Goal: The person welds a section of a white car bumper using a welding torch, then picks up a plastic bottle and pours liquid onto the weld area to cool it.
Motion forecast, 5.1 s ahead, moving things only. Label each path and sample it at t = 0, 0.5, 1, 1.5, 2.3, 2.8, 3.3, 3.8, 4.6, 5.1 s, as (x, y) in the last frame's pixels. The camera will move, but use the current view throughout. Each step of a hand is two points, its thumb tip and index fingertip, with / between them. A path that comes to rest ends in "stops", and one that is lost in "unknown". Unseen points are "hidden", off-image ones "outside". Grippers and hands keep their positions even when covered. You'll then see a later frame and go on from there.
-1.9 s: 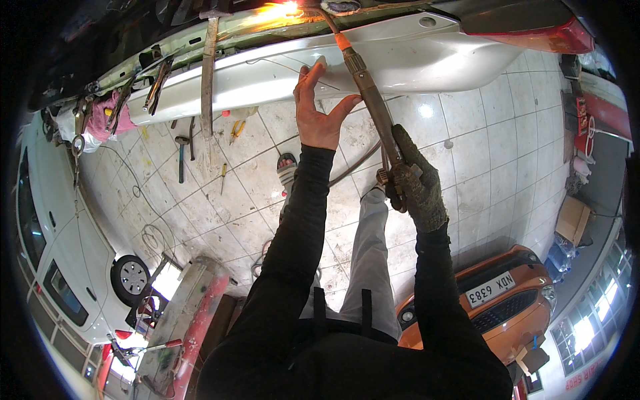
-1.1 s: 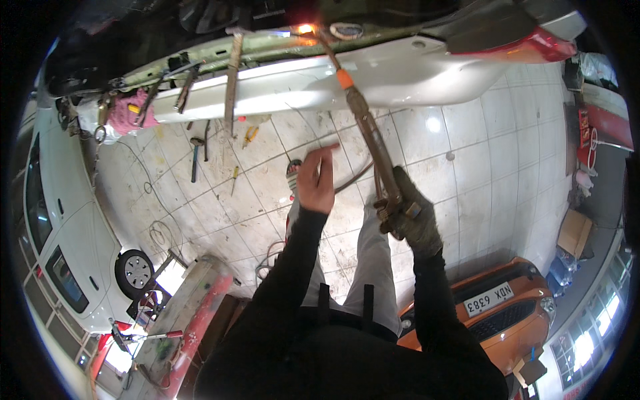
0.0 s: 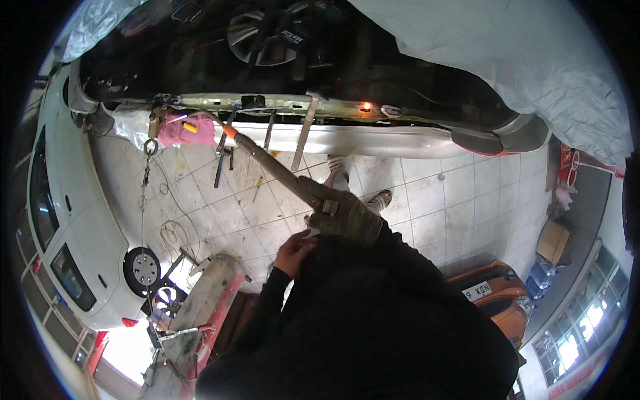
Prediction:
welding torch with orange collar and hose: (273, 167) (332, 183) (386, 233) (402, 305) (427, 295) (400, 248) (378, 200) (382, 203) (383, 192) (370, 185)
clear plastic bottle with red cap: (295, 146) (295, 146) (295, 146) (282, 184) (251, 293) (276, 175) (273, 75) (285, 49) (293, 58) (287, 76)
left hand: (311, 246)/(307, 232) (279, 260)/(276, 255) (278, 213)/(267, 205) (287, 141)/(283, 137) (244, 284)/(237, 257) (279, 181)/(266, 138) (265, 76)/(289, 57) (274, 60)/(298, 46) (282, 71)/(307, 51) (274, 84)/(298, 57)
right hand: (313, 224)/(304, 186) (359, 237)/(358, 202) (374, 271)/(394, 249) (389, 331)/(378, 327) (418, 324)/(425, 299) (398, 284)/(403, 259) (376, 236)/(378, 217) (380, 244)/(383, 223) (389, 240)/(383, 218) (366, 225)/(368, 206)

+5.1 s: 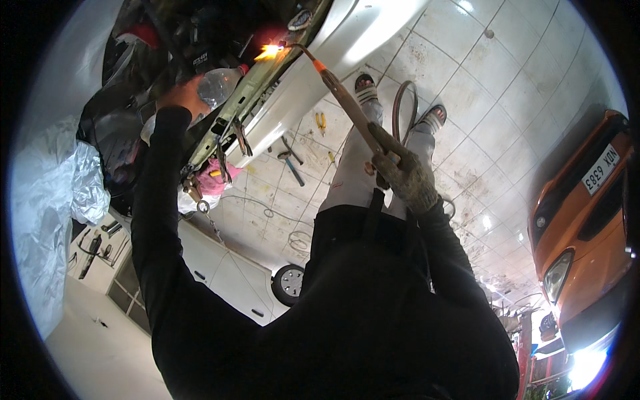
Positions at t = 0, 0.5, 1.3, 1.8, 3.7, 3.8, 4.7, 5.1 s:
welding torch with orange collar and hose: (350, 108) (354, 94) (356, 94) (359, 105) (536, 212) (536, 213) (527, 226) (526, 226)
clear plastic bottle with red cap: (200, 98) (199, 89) (201, 71) (201, 76) (217, 75) (219, 73) (215, 63) (216, 59)
left hand: (204, 109)/(201, 74) (204, 98)/(205, 64) (203, 79)/(211, 46) (200, 87)/(213, 56) (207, 93)/(215, 60) (208, 92)/(217, 58) (215, 78)/(223, 47) (216, 71)/(228, 40)
right hand: (377, 158)/(374, 131) (380, 142)/(378, 111) (389, 150)/(388, 116) (390, 162)/(388, 126) (532, 258)/(518, 248) (533, 258)/(518, 248) (521, 267)/(507, 256) (519, 269)/(506, 258)

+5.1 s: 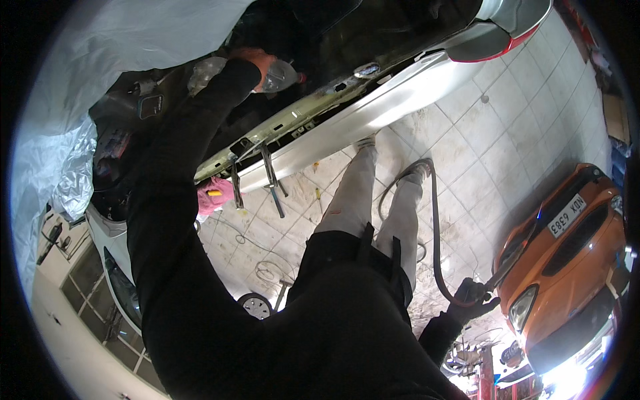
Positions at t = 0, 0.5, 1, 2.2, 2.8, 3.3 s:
clear plastic bottle with red cap: (252, 75) (252, 76) (229, 134) (214, 90) (219, 94) (222, 98)
left hand: (252, 89)/(271, 60) (253, 88)/(271, 61) (235, 148)/(209, 122) (228, 87)/(199, 100) (234, 98)/(214, 107) (231, 132)/(217, 131)
right hand: (501, 297)/(491, 290) (502, 297)/(493, 289) (509, 286)/(499, 282) (509, 285)/(500, 276) (502, 284)/(492, 277) (497, 287)/(484, 281)

